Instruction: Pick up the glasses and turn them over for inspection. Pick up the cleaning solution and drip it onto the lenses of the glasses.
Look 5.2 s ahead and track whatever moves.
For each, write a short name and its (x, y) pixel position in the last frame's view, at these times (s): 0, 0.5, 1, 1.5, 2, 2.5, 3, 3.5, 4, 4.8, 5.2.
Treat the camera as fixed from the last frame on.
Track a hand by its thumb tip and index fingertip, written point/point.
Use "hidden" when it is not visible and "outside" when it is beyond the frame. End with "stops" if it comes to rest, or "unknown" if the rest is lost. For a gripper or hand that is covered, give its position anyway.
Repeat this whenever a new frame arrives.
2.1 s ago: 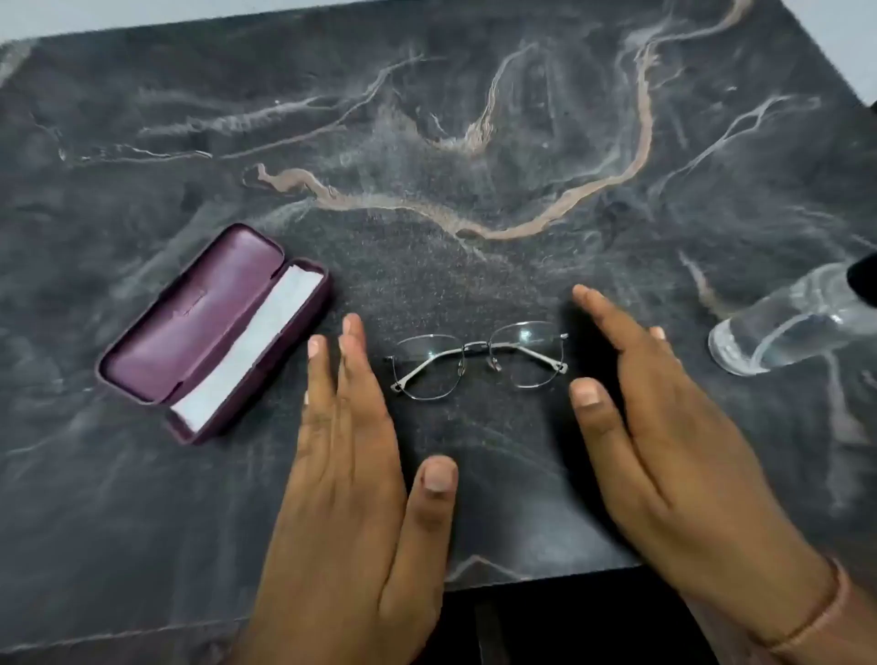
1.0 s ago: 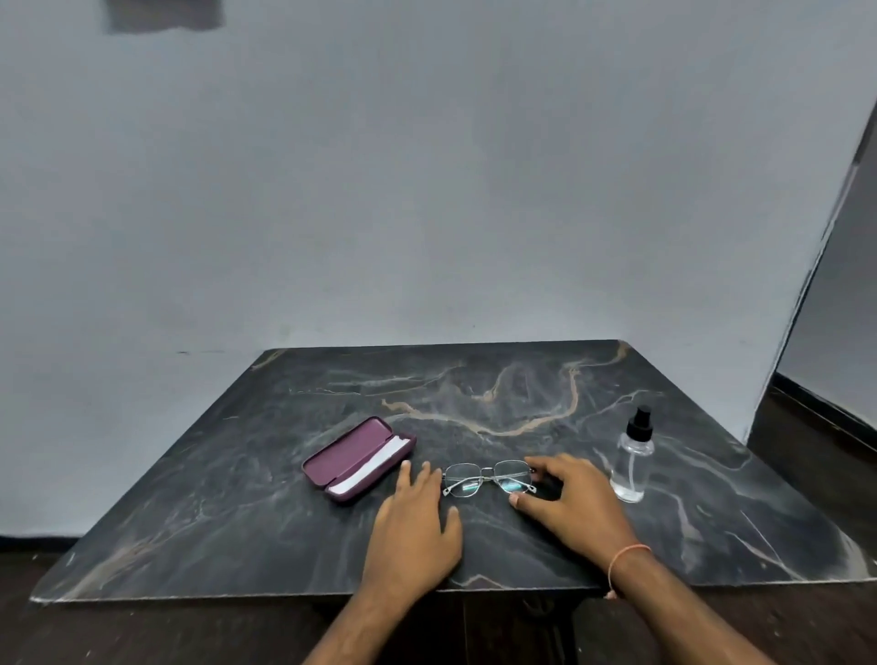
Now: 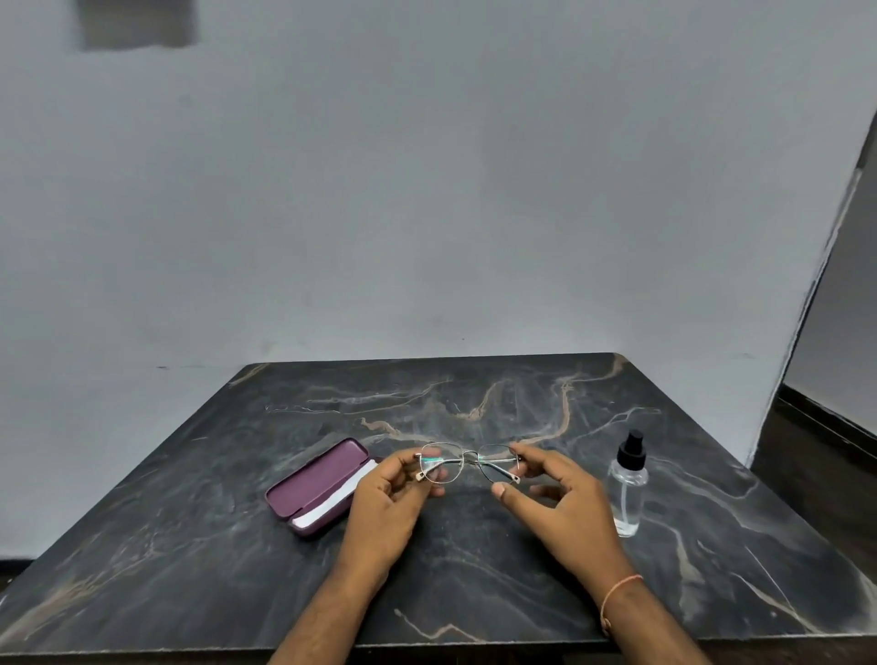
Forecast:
metal-framed glasses: (469, 462) (465, 471) (467, 470) (472, 460) (473, 456) (475, 455) (470, 460) (467, 459) (461, 458) stops
clear spray bottle with black cap: (626, 487) (626, 487) (626, 487) (626, 487) (626, 487) (626, 487) (626, 487) (626, 487) (626, 487) (526, 478) (521, 494)
left hand: (434, 477)/(436, 453) (436, 476)/(443, 463) (417, 474)/(435, 460) (410, 469)/(429, 457) (411, 468)/(428, 464) (408, 458)/(425, 457) (409, 452)/(422, 466) (411, 458)/(424, 477) (411, 455)/(422, 475) (403, 452)/(418, 466) (404, 453)/(417, 469)
right hand: (497, 492)/(507, 448) (496, 498)/(504, 450) (498, 496)/(511, 453) (513, 483)/(530, 434) (509, 482)/(527, 431) (511, 481)/(527, 428) (506, 484)/(521, 432) (502, 485)/(525, 428) (601, 490)/(695, 427) (511, 489)/(535, 416) (507, 506)/(513, 430)

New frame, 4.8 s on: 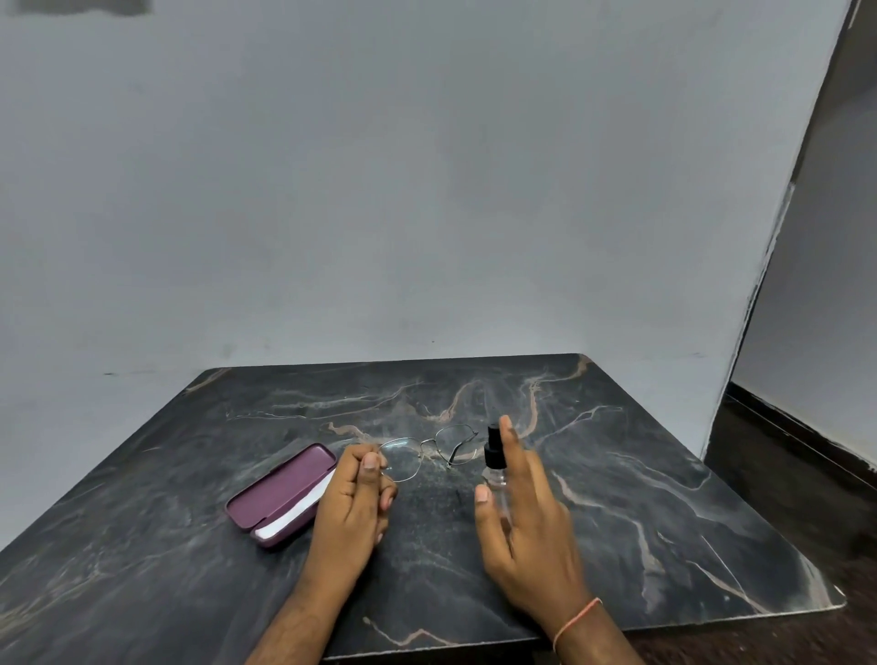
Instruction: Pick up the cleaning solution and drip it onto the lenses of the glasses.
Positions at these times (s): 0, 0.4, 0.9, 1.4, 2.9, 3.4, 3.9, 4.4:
metal-framed glasses: (425, 454) (430, 456) (430, 456) (429, 456) (427, 453) (425, 453) (413, 450) (463, 504)
clear spray bottle with black cap: (497, 477) (491, 494) (494, 493) (445, 505) (508, 487) (540, 486) (538, 493) (538, 493)
left hand: (374, 455)/(389, 469) (374, 456)/(388, 472) (374, 456)/(391, 471) (378, 452)/(394, 471) (372, 455)/(387, 467) (369, 457)/(384, 466) (348, 460)/(372, 472) (373, 509)/(399, 493)
right hand: (483, 489)/(506, 416) (478, 506)/(484, 430) (477, 509)/(475, 438) (422, 527)/(435, 444) (481, 478)/(507, 436) (505, 482)/(528, 463) (534, 508)/(508, 513) (402, 454)/(376, 482)

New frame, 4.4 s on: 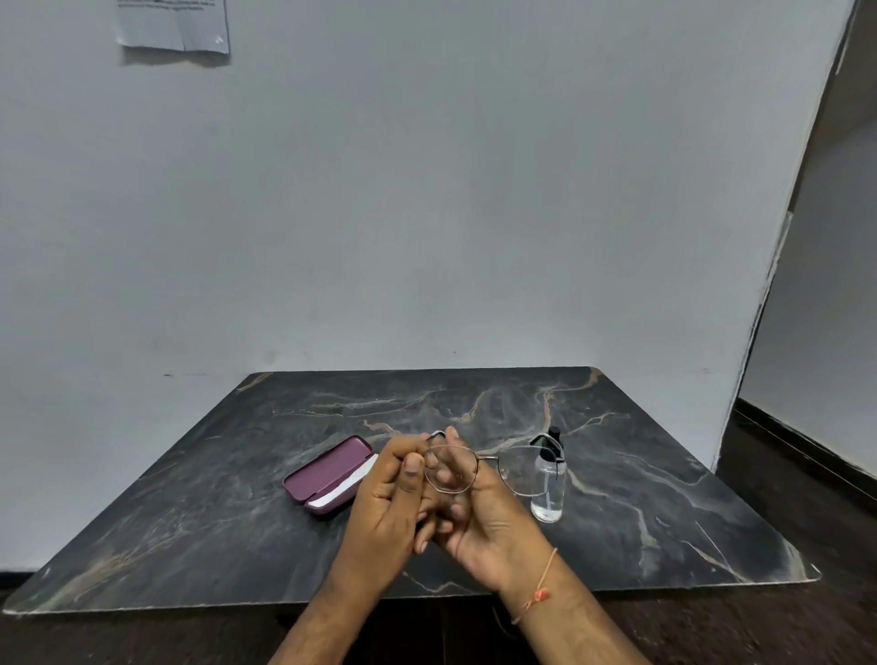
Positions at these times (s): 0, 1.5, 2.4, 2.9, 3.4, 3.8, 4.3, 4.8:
metal-framed glasses: (488, 466) (450, 476) (448, 466) (436, 471) (427, 459) (428, 455) (435, 453) (435, 453)
clear spray bottle with black cap: (550, 479) (550, 479) (550, 479) (550, 479) (505, 486) (486, 487) (489, 498) (475, 504)
left hand: (423, 459)/(439, 454) (432, 506)/(425, 459) (400, 461)/(409, 463) (390, 454)/(396, 458) stops
right hand: (438, 431)/(417, 452) (504, 411)/(512, 426) (509, 430)/(514, 420) (529, 473)/(580, 429) (489, 496)/(526, 421) (472, 502)/(477, 429) (467, 492)/(469, 445) (456, 496)/(463, 439)

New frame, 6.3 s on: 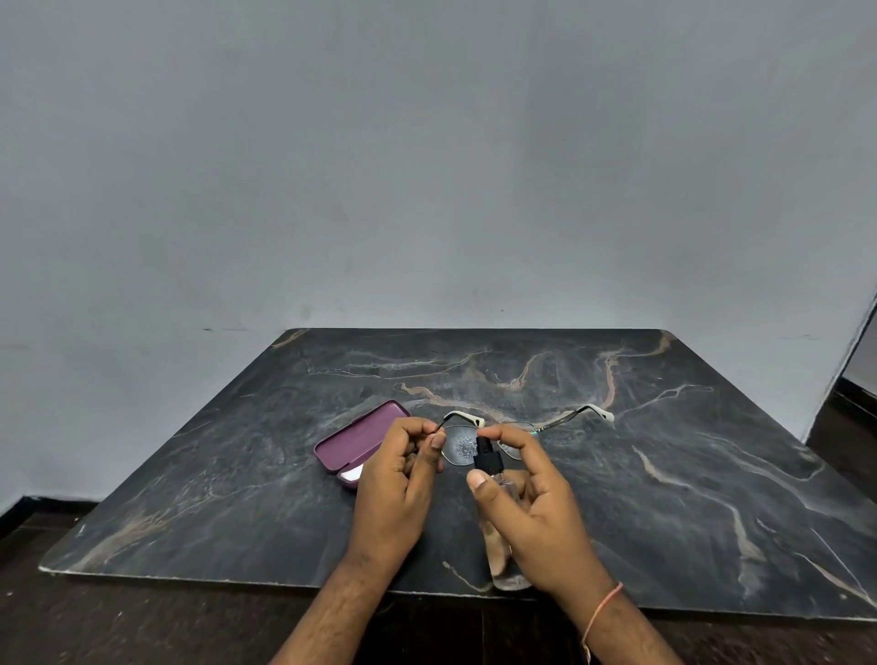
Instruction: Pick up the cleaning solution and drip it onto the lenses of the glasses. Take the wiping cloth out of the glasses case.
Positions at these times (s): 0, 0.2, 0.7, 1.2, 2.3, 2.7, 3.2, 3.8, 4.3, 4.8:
metal-framed glasses: (480, 439) (481, 439) (482, 440) (486, 439) (486, 437) (500, 456) (511, 449) (520, 456) (520, 460) (527, 491)
clear spray bottle with black cap: (499, 510) (501, 503) (500, 498) (507, 500) (689, 444) (684, 450) stops
left hand: (433, 430)/(436, 429) (435, 431)/(437, 429) (436, 432)/(437, 431) (433, 431)/(435, 428) (424, 430)/(429, 428) (441, 443)/(448, 436) (451, 447)/(458, 432) (460, 456)/(465, 444) (456, 459)/(465, 435) (337, 455)/(330, 438)
right hand: (475, 474)/(481, 431) (476, 471)/(490, 417) (472, 477)/(485, 420) (484, 474)/(499, 416) (672, 441)/(656, 434) (584, 409)/(562, 470) (575, 461)/(565, 484) (574, 479)/(577, 510) (570, 479)/(585, 514) (562, 466)/(566, 455)

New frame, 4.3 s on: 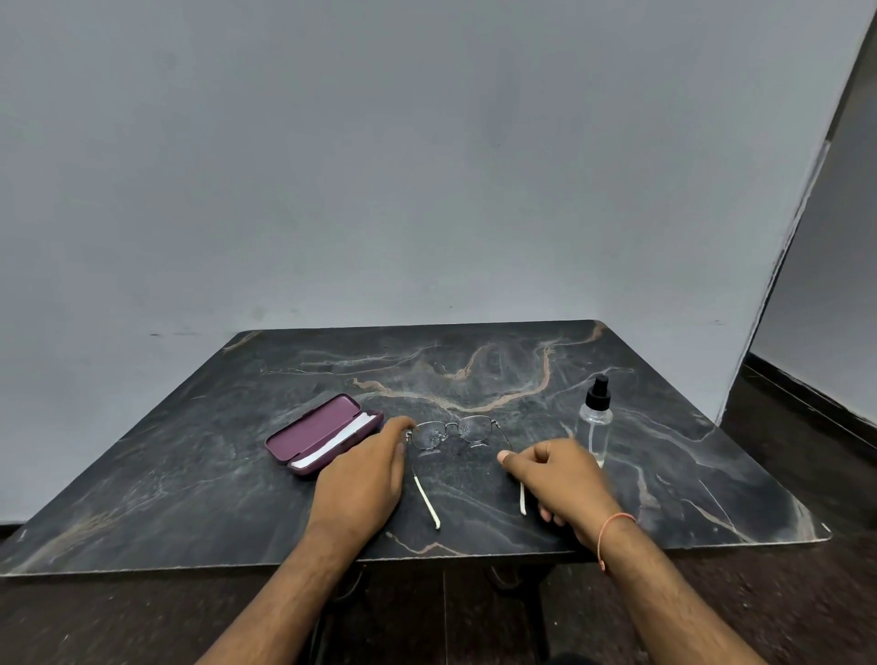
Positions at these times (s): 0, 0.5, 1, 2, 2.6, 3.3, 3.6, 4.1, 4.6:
metal-framed glasses: (452, 435) (453, 459) stops
white wiping cloth: (333, 440) (333, 440) (329, 442) (326, 436) (404, 445) (446, 434) (458, 446) (471, 456) (472, 450)
left hand: (400, 440)/(408, 419) (288, 444)/(281, 429) (327, 451)/(292, 420) (328, 450)/(285, 414) (389, 433)/(391, 432) (434, 413)/(443, 402) (442, 423)/(447, 418) (463, 418)/(462, 422) (451, 423)/(456, 417)
right hand: (501, 451)/(514, 481) (488, 438)/(491, 428) (356, 422)/(357, 422) (352, 420)/(354, 428) (416, 413)/(423, 415) (462, 427)/(465, 389) (472, 432)/(464, 416) (456, 440)/(463, 378) (458, 442)/(450, 406)

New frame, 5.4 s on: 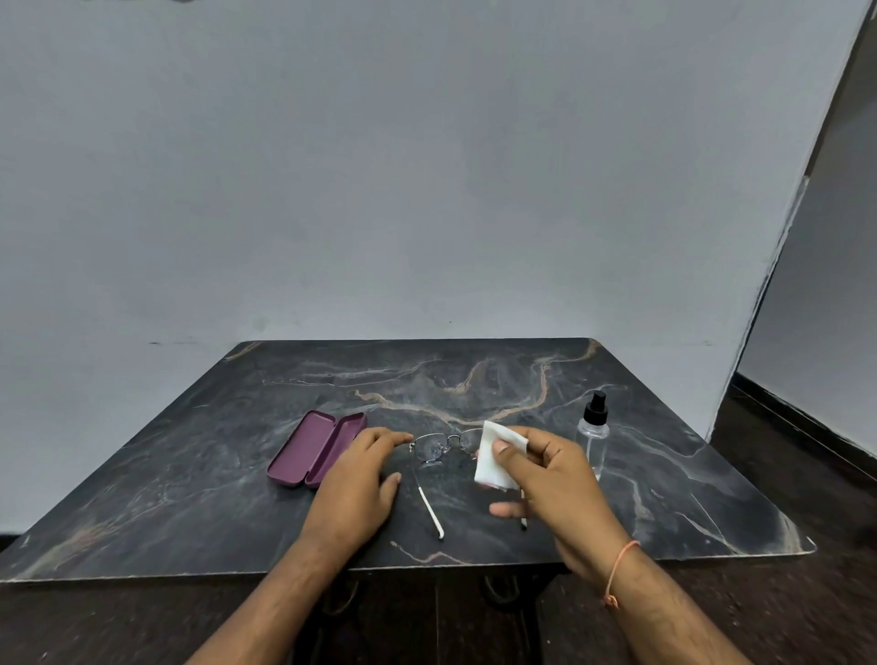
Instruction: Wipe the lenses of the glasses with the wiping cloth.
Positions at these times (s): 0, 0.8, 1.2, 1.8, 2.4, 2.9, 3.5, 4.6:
metal-framed glasses: (455, 446) (439, 435) (442, 435) (445, 430) stops
white wiping cloth: (499, 455) (450, 442) (437, 443) (430, 443) (440, 454) (438, 445) (436, 450) (429, 442)
left hand: (398, 474)/(412, 434) (413, 458)/(418, 447) stops
right hand: (497, 448)/(488, 434) (454, 445)/(453, 443) (434, 447)/(438, 454) (425, 443)/(423, 450) (435, 451)/(444, 467) (433, 441)/(444, 462) (428, 446)/(433, 458) (428, 441)/(426, 449)

